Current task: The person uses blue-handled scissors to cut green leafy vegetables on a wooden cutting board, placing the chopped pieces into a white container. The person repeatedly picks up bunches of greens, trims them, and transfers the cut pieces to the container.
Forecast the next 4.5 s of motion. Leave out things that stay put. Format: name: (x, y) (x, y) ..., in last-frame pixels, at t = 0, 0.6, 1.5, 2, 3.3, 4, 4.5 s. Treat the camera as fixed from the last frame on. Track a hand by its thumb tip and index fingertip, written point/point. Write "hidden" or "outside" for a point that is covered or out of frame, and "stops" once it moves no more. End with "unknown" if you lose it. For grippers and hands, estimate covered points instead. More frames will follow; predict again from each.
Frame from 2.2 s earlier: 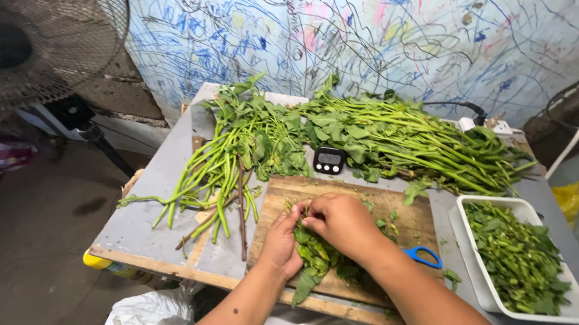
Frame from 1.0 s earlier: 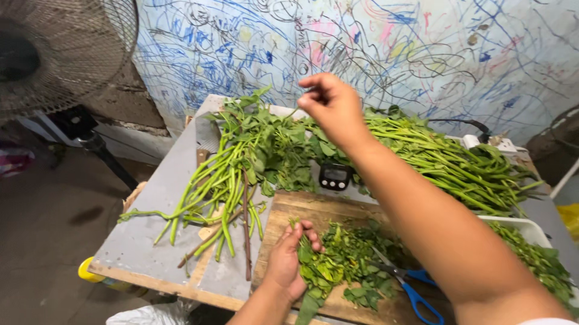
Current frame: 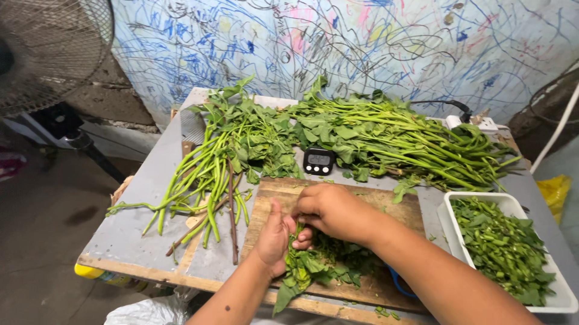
blue-handled scissors: (398, 278) (398, 278) (392, 260) (392, 256) (371, 251) (377, 253) (371, 252)
small bunch of leafy greens: (299, 264) (310, 267) (319, 232) (306, 230) (323, 237) (315, 227) (323, 243)
left hand: (272, 198)/(305, 220) (333, 234)/(333, 245) (330, 225)/(321, 228) (317, 218)/(313, 226) (339, 228)/(332, 231) (331, 211)/(329, 219) (346, 228)/(337, 233)
right hand: (302, 222)/(296, 213) (350, 238)/(335, 212) (393, 257)/(403, 245) (411, 277)/(417, 266) (381, 271)/(371, 279) (382, 280)/(378, 281) (374, 271)/(381, 280)

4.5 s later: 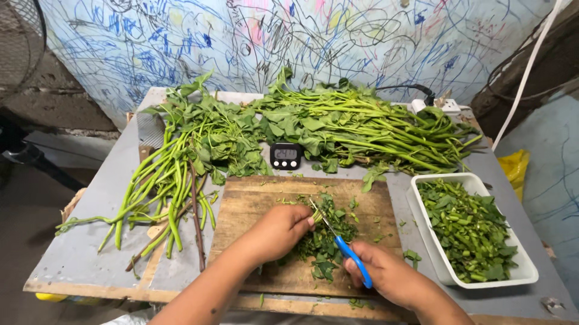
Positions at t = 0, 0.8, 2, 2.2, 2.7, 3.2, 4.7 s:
blue-handled scissors: (340, 242) (337, 238) (338, 243) (340, 243) (340, 239) (341, 244) (334, 221)
small bunch of leafy greens: (291, 239) (288, 243) (285, 248) (286, 249) (290, 250) (288, 253) (290, 265)
left hand: (313, 221)/(305, 227) (311, 216)/(310, 225) (310, 221)/(311, 231) (309, 217)/(312, 227) (310, 218)/(316, 225) (310, 220)/(317, 227) (312, 236)/(311, 203)
right hand: (345, 261)/(353, 269) (340, 261)/(347, 264) (341, 267)/(354, 269) (343, 264)/(358, 268) (340, 269)/(359, 257) (342, 272)/(358, 264) (332, 254)/(326, 227)

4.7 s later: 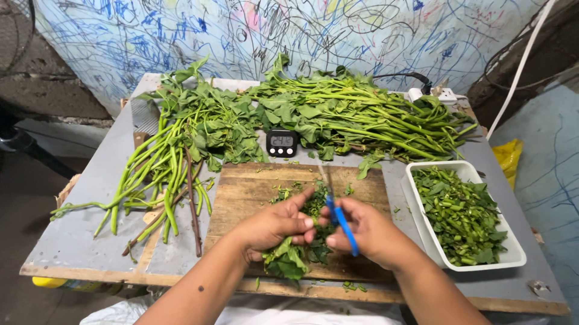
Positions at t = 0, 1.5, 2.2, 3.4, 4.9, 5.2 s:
blue-handled scissors: (334, 208) (338, 190) (344, 232) (345, 239) (336, 231) (344, 227)
small bunch of leafy greens: (289, 251) (313, 223) (286, 218) (288, 224) (291, 234) (290, 228)
left hand: (311, 222)/(311, 191) (317, 227)/(313, 212) (294, 195)/(289, 192) (295, 197)/(288, 195) (305, 209)/(298, 206) (298, 199)/(292, 196)
right hand: (331, 241)/(325, 215) (320, 215)/(325, 205) (342, 260)/(335, 239) (343, 264)/(346, 255) (333, 259)/(353, 253) (340, 253)/(356, 252)

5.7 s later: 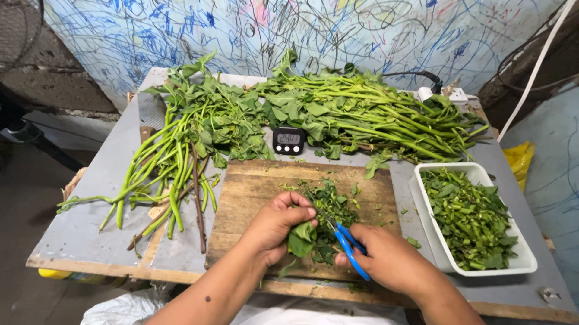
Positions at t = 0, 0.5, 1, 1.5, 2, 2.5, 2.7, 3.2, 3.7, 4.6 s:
blue-handled scissors: (339, 231) (352, 227) (339, 230) (349, 211) (328, 197) (344, 184) (345, 186) (343, 198) (344, 228) (341, 243)
small bunch of leafy greens: (301, 237) (300, 224) (307, 235) (299, 234) (301, 243) (317, 214) (319, 218) (295, 205) (293, 215) (292, 239)
left hand: (312, 211)/(305, 205) (300, 200)/(297, 194) (312, 211)/(306, 205) (306, 209)/(301, 205) (313, 218)/(305, 209) (309, 228)/(312, 218) (313, 234)/(319, 225) (299, 202)/(292, 198) (300, 198)/(292, 195) (309, 225)/(303, 218)
right hand: (335, 261)/(355, 248) (348, 254)/(361, 249) (335, 260)/(355, 247) (341, 242)/(341, 230) (318, 225)/(316, 215) (324, 212)/(326, 207) (326, 215)/(328, 210) (329, 224)/(326, 213) (333, 262)/(352, 240) (335, 285)/(356, 255)

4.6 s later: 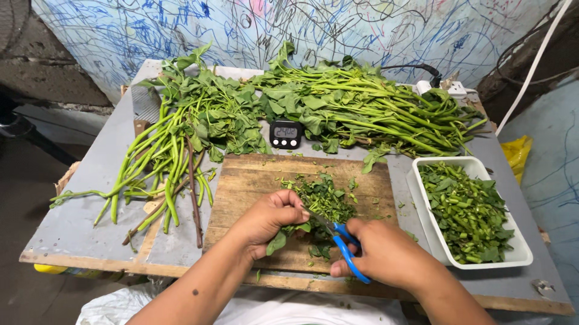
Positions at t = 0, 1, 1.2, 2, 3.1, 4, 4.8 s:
blue-handled scissors: (337, 233) (336, 244) (336, 248) (335, 234) (336, 227) stops
small bunch of leafy greens: (289, 228) (285, 235) (285, 238) (284, 224) (288, 211) (285, 207) (293, 197)
left hand: (305, 215)/(299, 208) (304, 226)/(319, 212) (304, 229)/(313, 219) (301, 208)/(294, 200) (295, 196)/(290, 187) (294, 191)/(287, 187) (303, 204)/(297, 190)
right hand: (331, 274)/(353, 245) (337, 281)/(345, 264) (341, 285)/(342, 266) (343, 254)/(344, 258) (333, 260)/(350, 240) (330, 263)/(340, 244) (333, 251)/(343, 251)

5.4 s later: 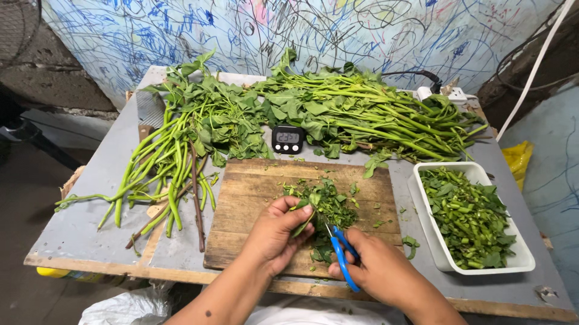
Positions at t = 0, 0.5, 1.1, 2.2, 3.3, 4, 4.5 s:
small bunch of leafy greens: (304, 216) (297, 203) (299, 213) (302, 218) (305, 215) (310, 210) (292, 196)
left hand: (307, 209)/(301, 208) (296, 203)/(289, 197) (308, 215)/(302, 207) (309, 213)/(302, 209) (304, 211)/(298, 210) (306, 212)/(303, 212) (291, 204)/(286, 199)
right hand: (329, 271)/(346, 255) (339, 258)/(351, 262) (332, 269)/(348, 258) (334, 269)/(347, 271) (340, 268)/(346, 264) (333, 274)/(356, 258) (345, 259)/(348, 262)

